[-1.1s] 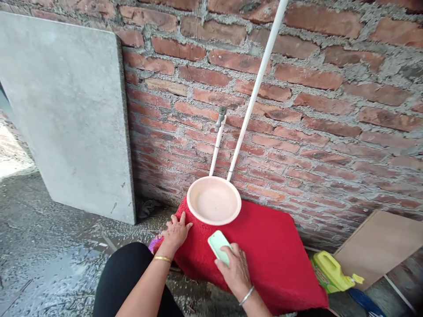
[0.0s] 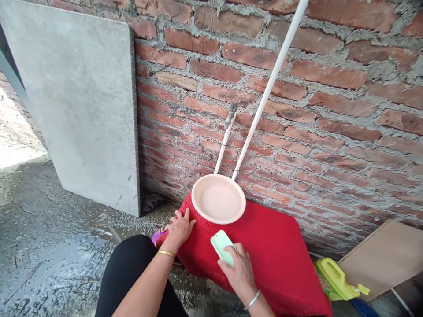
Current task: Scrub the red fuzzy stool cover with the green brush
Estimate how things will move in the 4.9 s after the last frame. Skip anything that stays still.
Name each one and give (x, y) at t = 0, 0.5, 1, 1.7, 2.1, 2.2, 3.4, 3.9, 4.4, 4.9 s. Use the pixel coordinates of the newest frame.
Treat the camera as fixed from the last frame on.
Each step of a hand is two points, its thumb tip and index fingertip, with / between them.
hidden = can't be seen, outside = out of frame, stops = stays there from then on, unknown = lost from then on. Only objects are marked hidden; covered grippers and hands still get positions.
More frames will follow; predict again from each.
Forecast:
light green scrub brush: (223, 247) (273, 256) (234, 260) (267, 275) (322, 305) (326, 308) (326, 297) (319, 279) (312, 263) (240, 233)
left hand: (193, 220)/(187, 210) (192, 220)/(187, 210) (191, 219)/(186, 210) (201, 227)/(203, 220) (216, 237)/(217, 230) (216, 236)/(217, 230) (209, 236)/(212, 231) unknown
right hand: (225, 260)/(224, 252) (270, 261)/(273, 258) (237, 274)/(236, 263) (266, 287)/(268, 279) (315, 309)/(318, 307) (321, 311)/(324, 310) (328, 307)/(327, 303) unknown

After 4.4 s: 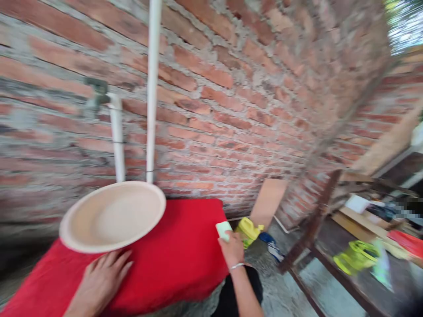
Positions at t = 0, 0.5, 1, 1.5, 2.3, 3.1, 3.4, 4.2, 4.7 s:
light green scrub brush: (225, 231) (159, 240) (200, 225) (207, 220) (211, 214) (181, 211) (174, 211) (177, 203) (207, 201)
right hand: (219, 240)/(223, 233) (162, 250)/(161, 241) (196, 231)/(201, 226) (202, 224)/(207, 221) (205, 217)/(210, 215) (177, 217)/(181, 213) (172, 217)/(176, 213) (174, 209)/(177, 206) (204, 205)/(207, 203)

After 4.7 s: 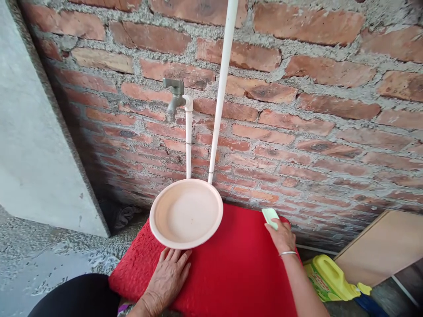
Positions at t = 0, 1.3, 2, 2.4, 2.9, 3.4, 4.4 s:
light green scrub brush: (271, 218) (257, 226) (226, 239) (303, 263) (217, 252) (311, 275) (285, 270)
right hand: (268, 224)/(272, 221) (253, 233)/(254, 225) (224, 251)/(223, 238) (296, 263)/(295, 254) (217, 264)/(217, 249) (299, 275)/(300, 263) (277, 274)/(281, 263)

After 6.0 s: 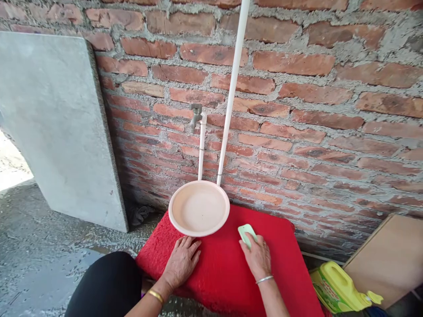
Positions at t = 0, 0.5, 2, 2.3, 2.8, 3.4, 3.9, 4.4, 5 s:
light green scrub brush: (248, 235) (263, 237) (264, 229) (307, 251) (229, 251) (289, 271) (242, 263) (254, 274) (270, 288)
right hand: (244, 241)/(245, 234) (259, 241)/(262, 235) (259, 233)/(263, 227) (297, 249)/(303, 247) (227, 261)/(228, 251) (280, 276)/(284, 266) (238, 272)/(240, 261) unknown

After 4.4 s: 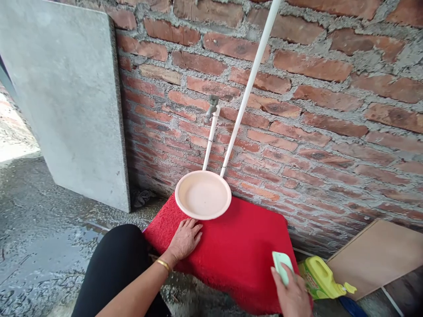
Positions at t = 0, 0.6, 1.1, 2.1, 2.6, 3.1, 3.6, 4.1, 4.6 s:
light green scrub brush: (248, 257) (261, 270) (285, 286) (243, 263) (225, 253) (260, 254) (244, 242) (242, 245) (254, 236)

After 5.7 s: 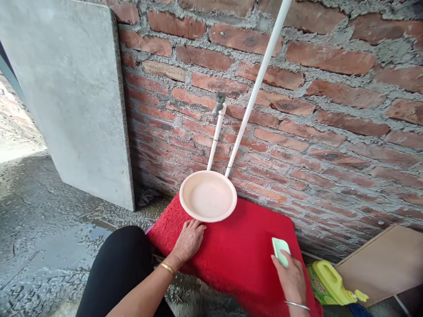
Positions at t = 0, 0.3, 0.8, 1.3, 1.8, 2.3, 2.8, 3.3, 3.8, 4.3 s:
light green scrub brush: (282, 252) (269, 253) (260, 254) (262, 264) (268, 276) (272, 268) (276, 260) (247, 219) (253, 210) (262, 207)
right hand: (276, 254)/(279, 250) (262, 260)/(265, 253) (258, 263)/(258, 253) (258, 274)/(260, 266) (266, 288)/(266, 275) unknown

